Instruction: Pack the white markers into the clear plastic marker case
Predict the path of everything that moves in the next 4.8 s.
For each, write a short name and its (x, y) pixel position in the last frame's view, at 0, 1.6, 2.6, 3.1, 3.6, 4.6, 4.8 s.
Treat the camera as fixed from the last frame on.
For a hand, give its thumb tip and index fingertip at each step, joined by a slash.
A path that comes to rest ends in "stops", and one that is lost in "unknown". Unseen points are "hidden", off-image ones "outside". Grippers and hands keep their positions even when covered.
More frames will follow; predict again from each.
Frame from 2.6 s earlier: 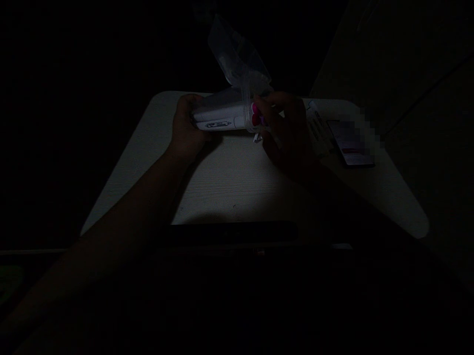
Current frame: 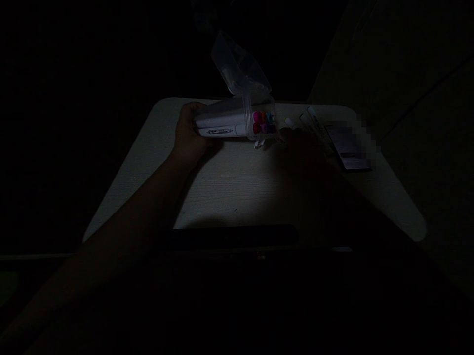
white marker with green ends: (290, 144) (315, 89) (264, 113) (261, 113) (255, 113) (241, 115) (240, 115)
right hand: (282, 146)/(278, 138) (323, 78)/(340, 76) (274, 118)/(282, 108) (281, 116)/(285, 106) (284, 112)/(281, 105) (279, 125)/(268, 110) (282, 129)/(268, 110)

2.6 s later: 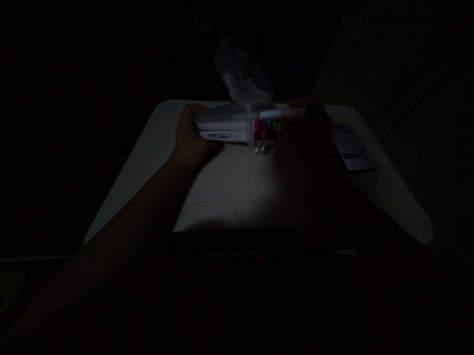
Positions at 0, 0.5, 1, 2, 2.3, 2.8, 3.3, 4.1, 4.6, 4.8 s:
white marker with green ends: (265, 114) (262, 114) (256, 114) (242, 116) stops
white marker with yellow ends: hidden hidden hidden hidden hidden (298, 139) (298, 142) (298, 147) (309, 120) (317, 95)
right hand: (275, 119)/(283, 108) (282, 117)/(287, 106) (285, 113)/(282, 106) (280, 125)/(269, 111) (284, 130)/(269, 110) (284, 145)/(288, 123) unknown

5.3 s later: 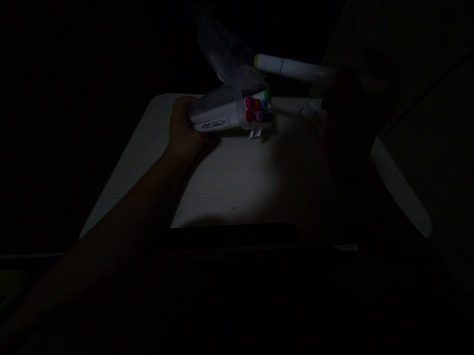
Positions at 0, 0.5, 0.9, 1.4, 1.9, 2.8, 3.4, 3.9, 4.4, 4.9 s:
clear plastic marker case: (229, 108) (230, 110) (234, 117) stops
white marker with pink ends: (221, 111) (223, 114) (228, 119) stops
white marker with yellow ends: (322, 75) (296, 91) (277, 103) (274, 106) (273, 106) (266, 107) (240, 110) stops
white marker with teal ends: (315, 128) (315, 128) (315, 128) (315, 128) (315, 128) (315, 128) (315, 128) (315, 128) (308, 131) (301, 133)
left hand: (217, 140)/(195, 106) (217, 140)/(198, 106) (224, 141)/(201, 108) stops

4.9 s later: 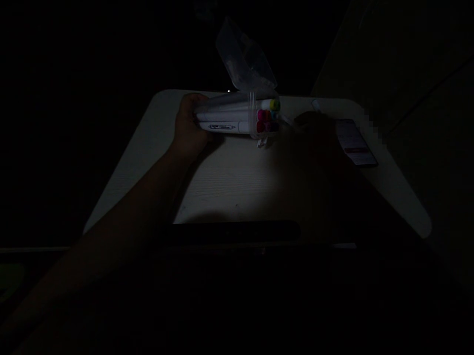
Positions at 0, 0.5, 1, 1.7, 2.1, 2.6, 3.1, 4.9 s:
white marker with teal ends: (304, 132) hidden hidden (252, 106) (235, 107) stops

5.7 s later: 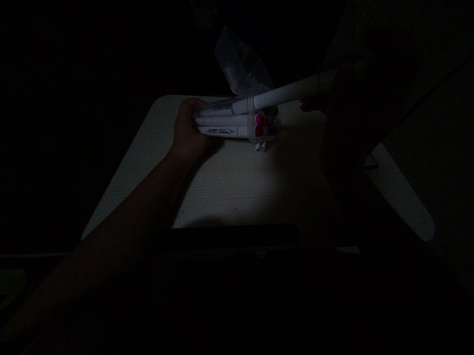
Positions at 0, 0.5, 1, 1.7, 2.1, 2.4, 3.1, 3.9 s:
white marker with pink ends: (227, 120) (229, 121) (229, 120) (229, 120) (229, 121) (228, 121) (227, 119) (235, 112)
white marker with light blue ends: hidden (259, 107) (257, 108) (253, 107) (241, 111) (232, 111) (228, 107) (233, 101)
left hand: (223, 141)/(203, 110) (222, 142)/(203, 110) (225, 143)/(202, 111) (227, 138)/(203, 112) (228, 136)/(203, 112) (230, 136)/(205, 110) (229, 133)/(204, 108) (234, 132)/(212, 109)

